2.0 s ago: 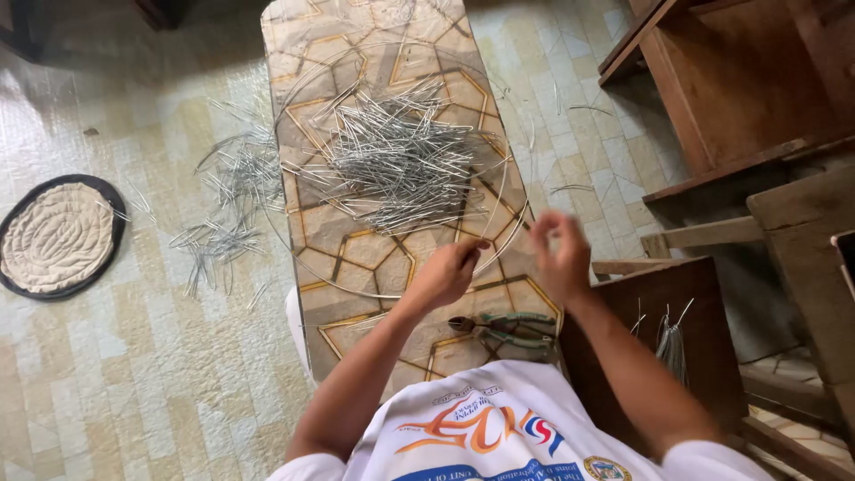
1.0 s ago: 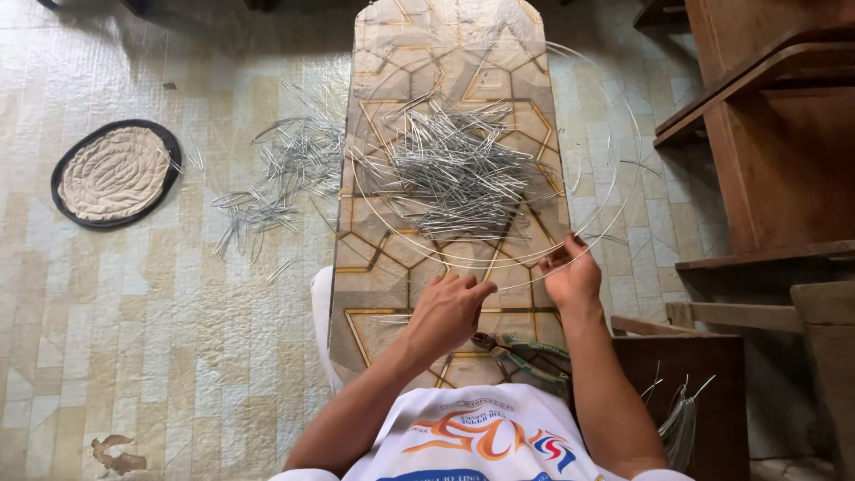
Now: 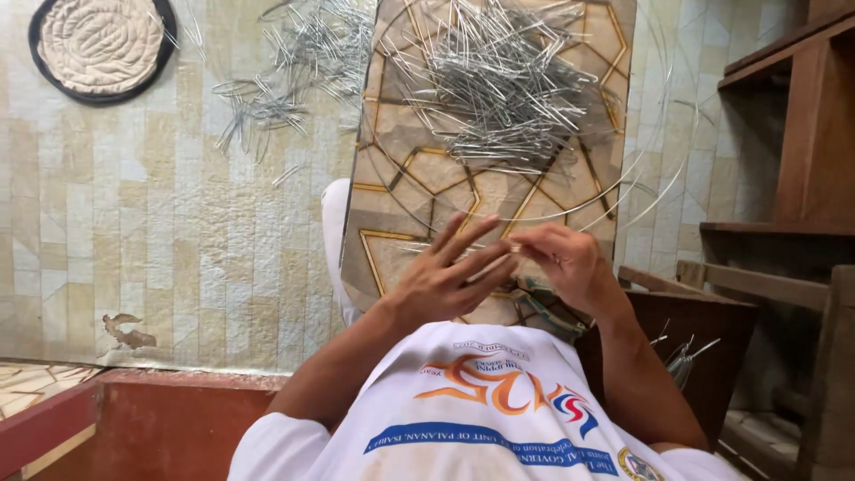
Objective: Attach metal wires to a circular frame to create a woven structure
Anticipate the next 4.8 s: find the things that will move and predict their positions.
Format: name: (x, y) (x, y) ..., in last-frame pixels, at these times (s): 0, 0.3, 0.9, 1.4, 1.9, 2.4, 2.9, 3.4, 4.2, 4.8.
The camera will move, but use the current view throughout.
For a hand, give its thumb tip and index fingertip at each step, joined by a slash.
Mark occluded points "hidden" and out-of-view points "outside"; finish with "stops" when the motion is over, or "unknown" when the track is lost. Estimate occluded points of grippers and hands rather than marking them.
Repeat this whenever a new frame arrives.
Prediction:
large coiled wire hoop: (514, 100) (511, 117) (513, 114) (517, 113) (521, 111) (522, 113) (521, 115) (520, 109) (518, 108) (524, 102)
small bunch of short wire pieces: (417, 247) (460, 251) (414, 190) (410, 179) (407, 179) (399, 173) (422, 191) (430, 200) (416, 193) (414, 202)
left hand: (497, 277)/(514, 266) (461, 255)/(458, 252) (406, 181)/(413, 171) (389, 155)/(404, 142) (382, 156)/(403, 144) (386, 158)/(403, 151) (403, 162)/(418, 161) (408, 180)/(442, 226) (396, 189)/(431, 230) (400, 195)/(432, 233)
right hand: (514, 250)/(505, 234) (524, 237)/(514, 230) (524, 252)/(518, 246) (523, 265)/(517, 264) (526, 267)/(520, 265) (527, 269)/(521, 266) (477, 257)/(468, 232) (473, 253)/(468, 250) (484, 248)/(471, 247) (476, 248)/(465, 247)

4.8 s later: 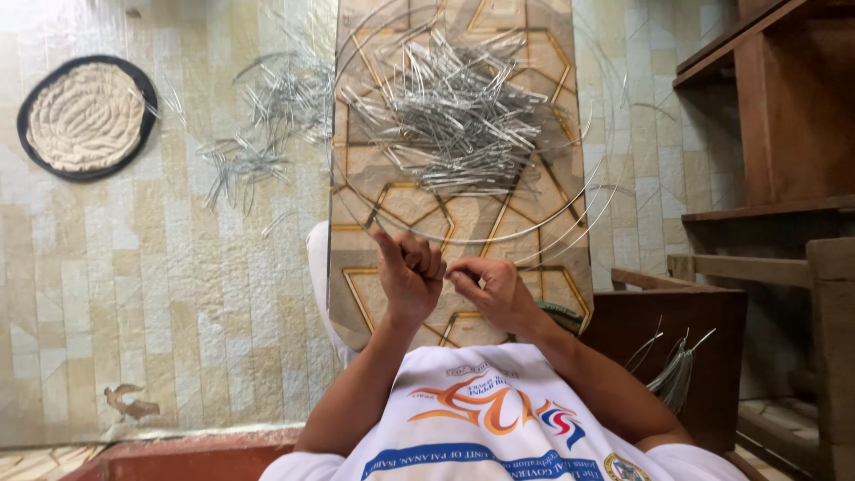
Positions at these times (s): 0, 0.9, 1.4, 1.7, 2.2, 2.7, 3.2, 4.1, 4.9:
small bunch of short wire pieces: (387, 238) (472, 284) (402, 248) (433, 274) (447, 281) (466, 288) (489, 312) (480, 309) (459, 280)
left hand: (371, 234)/(408, 265) (463, 293)/(466, 296) (402, 247)/(407, 233) (437, 289)/(431, 259) (456, 286)/(460, 280) (454, 292)/(467, 286) (451, 298)/(467, 297) (452, 296)/(462, 293) (460, 293)/(464, 296)
right hand: (452, 274)/(442, 274) (443, 287)/(453, 296) (456, 278)/(451, 285) (458, 272)/(454, 278) (458, 285)/(459, 286) (470, 272)/(463, 308) (459, 314)/(476, 306) (458, 310)/(464, 308) (466, 299)/(469, 307)

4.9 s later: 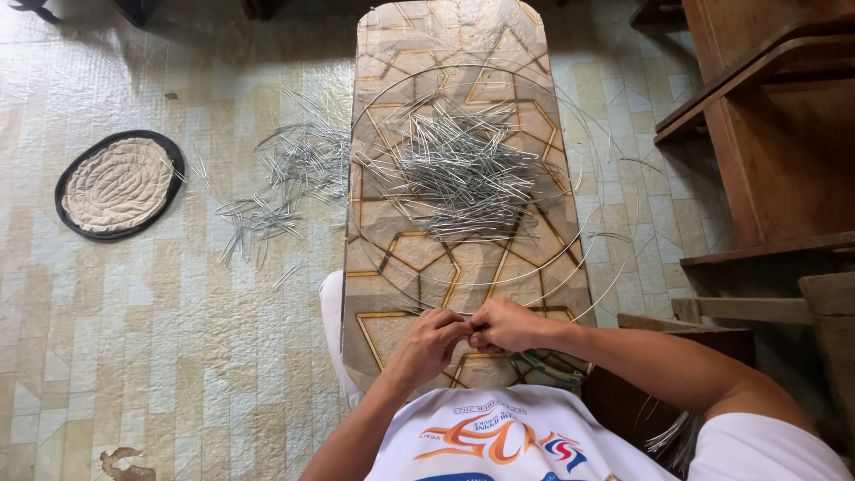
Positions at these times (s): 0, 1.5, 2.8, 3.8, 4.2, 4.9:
green-handled cutting pliers: (550, 366) (550, 366) (550, 366) (550, 366) (550, 366) (529, 328)
small bunch of short wire pieces: (465, 321) (476, 308) (496, 309) (498, 304) (488, 305) (485, 304)
left hand: (466, 333)/(470, 336) (454, 319)/(449, 315) (468, 318)/(476, 318) (479, 303)/(482, 302) (474, 295)/(474, 292) (475, 296)/(474, 295)
right hand: (473, 340)/(475, 348) (497, 308)/(500, 312) (518, 306)/(520, 307) (510, 298)/(509, 298) (515, 345)/(527, 319) (531, 359)/(538, 360)

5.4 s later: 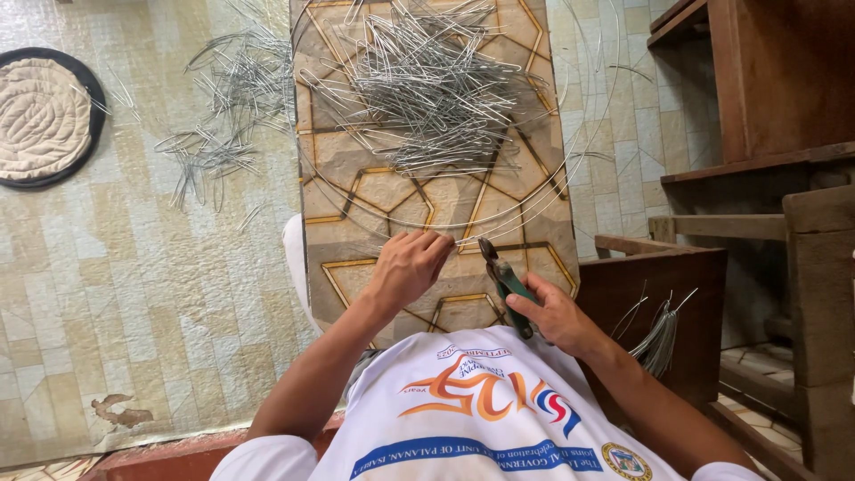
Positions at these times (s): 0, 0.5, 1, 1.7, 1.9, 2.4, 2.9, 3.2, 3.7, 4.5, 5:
green-handled cutting pliers: (506, 281) (503, 277) (503, 278) (501, 279) (500, 279) (500, 280) (501, 291) (510, 306) (511, 299) (503, 333) (503, 333)
small bunch of short wire pieces: (462, 247) (466, 248) (466, 250) (466, 253) (466, 254) (393, 279) stops
left hand: (451, 246)/(448, 248) (455, 251)/(457, 252) (454, 254)/(456, 253) (456, 261)/(458, 261) (457, 260)/(458, 262) (477, 270)/(502, 250) (475, 276)/(495, 257) (465, 276)/(495, 257) (458, 273)/(484, 263) (456, 286)/(467, 250) (458, 280)/(448, 280)
right hand: (509, 297)/(513, 299) (502, 293)/(506, 297) (502, 295)/(505, 292) (483, 322)/(498, 300) (482, 311)/(499, 304) (485, 305)/(499, 301) (488, 304)/(505, 306) (497, 317)/(507, 313) (515, 310)/(522, 277) (468, 276)/(462, 275) (469, 277)/(460, 269)

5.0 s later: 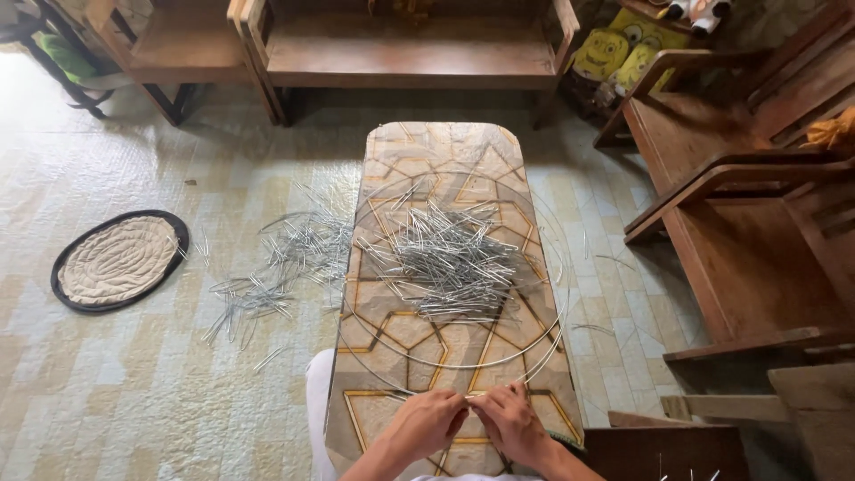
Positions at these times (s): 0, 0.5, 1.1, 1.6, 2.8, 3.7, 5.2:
small bunch of short wire pieces: (399, 394) (399, 394) (399, 394) hidden hidden (428, 393) (360, 330)
left hand: (467, 413)/(457, 413) (465, 403)/(466, 404) (483, 338)/(486, 305) (467, 404)/(458, 406) (459, 395)/(457, 394) (420, 382)/(423, 374) (350, 320)/(358, 310)
right hand: (476, 408)/(469, 401) (477, 401)/(473, 398) (477, 406)/(471, 406) (471, 403)/(473, 401) (469, 392)/(478, 385) (478, 394)/(493, 393) (472, 385)/(466, 384)

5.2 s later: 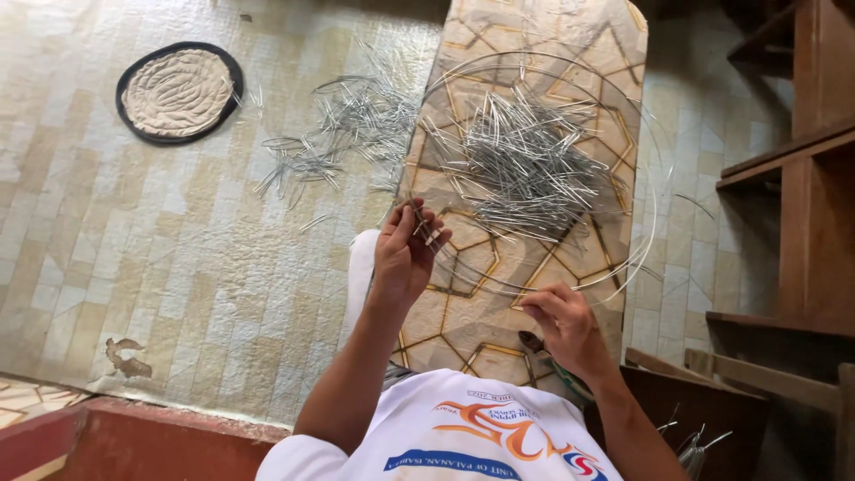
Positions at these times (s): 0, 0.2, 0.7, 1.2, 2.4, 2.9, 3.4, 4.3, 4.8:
small bunch of short wire pieces: (425, 227) (431, 226) (430, 228) (430, 229) (436, 231) (446, 238) (432, 224) (528, 318) hidden
left hand: (408, 210)/(418, 201) (415, 209)/(427, 199) (420, 209)/(431, 201) (420, 209)/(427, 209) (424, 216)/(436, 218) (435, 228)/(461, 259) (427, 235)/(449, 266) (522, 323)/(520, 316) (438, 261)/(450, 246)
right hand: (524, 307)/(518, 304) (526, 311)/(521, 309) (523, 311)/(518, 308) (525, 312)/(521, 311) (484, 288)/(482, 282) (486, 283)/(480, 282) (488, 288)/(482, 282) (493, 322)/(480, 291) (486, 304)/(477, 303)

